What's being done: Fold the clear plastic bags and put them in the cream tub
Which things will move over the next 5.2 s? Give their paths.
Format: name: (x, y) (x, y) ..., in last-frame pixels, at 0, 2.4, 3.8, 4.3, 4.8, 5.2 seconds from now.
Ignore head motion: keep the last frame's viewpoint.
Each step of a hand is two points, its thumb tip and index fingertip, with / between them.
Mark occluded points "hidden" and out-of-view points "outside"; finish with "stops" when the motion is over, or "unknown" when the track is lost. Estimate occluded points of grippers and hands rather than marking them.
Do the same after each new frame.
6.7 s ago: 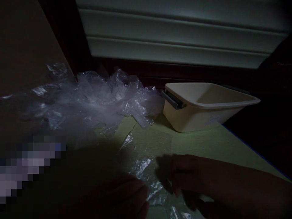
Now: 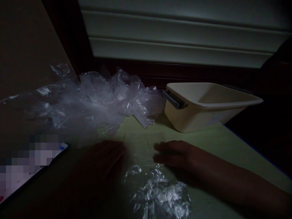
clear plastic bag: (153, 178) (153, 180) (156, 185) (158, 186) stops
left hand: (121, 156)/(128, 149) (125, 152)/(123, 145) (121, 153)/(126, 158) (119, 161)/(129, 162) (116, 162)/(129, 165) (118, 162)/(128, 165)
right hand: (171, 161)/(152, 159) (162, 150)/(160, 145) (169, 148)/(166, 153) (171, 147)/(164, 154) (169, 148)/(163, 157) (168, 148)/(163, 156)

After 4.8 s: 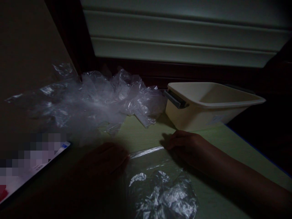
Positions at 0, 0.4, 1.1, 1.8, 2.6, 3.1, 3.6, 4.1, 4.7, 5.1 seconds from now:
clear plastic bag: (160, 186) (160, 186) (156, 189) (153, 184) (154, 178) (151, 175) (151, 178) (151, 178) (152, 182) (144, 183)
left hand: (117, 161)/(130, 163) (119, 160)/(129, 164) (116, 163)/(128, 167) (115, 160)/(122, 163) (126, 156)/(125, 142) (123, 151)/(122, 153) (122, 158)/(121, 157) (121, 158)/(121, 165) (125, 161)/(125, 175) (126, 164)/(127, 176)
right hand: (169, 147)/(164, 156) (169, 147)/(164, 156) (151, 149)/(147, 149) (161, 148)/(165, 146) (169, 141)/(173, 145) (167, 155)/(161, 139) (166, 153)/(167, 155) (170, 151)/(167, 157) (180, 167)/(162, 163) outside/(143, 173)

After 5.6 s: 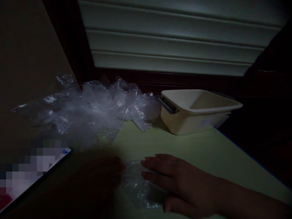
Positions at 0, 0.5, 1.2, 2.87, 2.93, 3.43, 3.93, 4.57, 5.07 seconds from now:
clear plastic bag: (139, 184) (145, 180) (144, 180) (145, 170) (145, 170) (147, 171) (148, 173) (139, 169) (142, 168)
right hand: (159, 212)/(142, 177) (143, 159)/(144, 155) (148, 160)/(152, 155) (166, 162)/(163, 164) (167, 162)/(165, 166) (167, 169)/(159, 167) (167, 169)/(158, 170) (148, 192)/(140, 159) outside/(152, 167)

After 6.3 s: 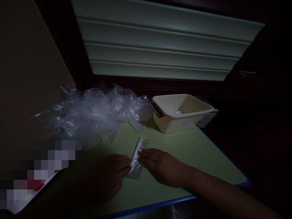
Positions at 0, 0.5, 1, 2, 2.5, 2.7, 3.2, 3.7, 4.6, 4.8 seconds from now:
clear plastic bag: (137, 158) (138, 159) (138, 156) (139, 152) (135, 155) (135, 155) (134, 155) (134, 155) (134, 153) (134, 156)
left hand: (119, 174)/(134, 172) (123, 173)/(137, 170) (126, 164)/(136, 165) (130, 158)/(132, 159) (128, 156)/(132, 150) (128, 156)/(133, 153) (127, 158)/(131, 161) (127, 160)/(131, 162) (125, 159)/(131, 158) (126, 159)/(131, 152)
right hand: (147, 168)/(136, 161) (146, 168)/(140, 166) (145, 166)/(140, 166) (141, 164)/(140, 166) (140, 162)/(141, 161) (140, 161)/(138, 164) (139, 164)/(133, 165) (139, 164)/(135, 166) (139, 162)/(138, 161) (138, 162)/(136, 158)

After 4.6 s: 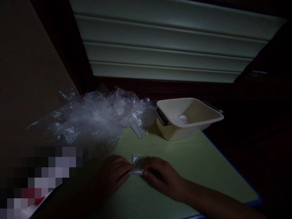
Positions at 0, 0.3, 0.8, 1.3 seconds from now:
clear plastic bag: (138, 165) (138, 168) (134, 172) (131, 170)
left hand: (128, 170)/(134, 169) (129, 170)/(135, 163) (126, 169)/(133, 161) (128, 167)/(130, 171)
right hand: (143, 177)/(142, 175) (142, 176)/(140, 171) (145, 175)/(136, 173) (143, 177)/(135, 174)

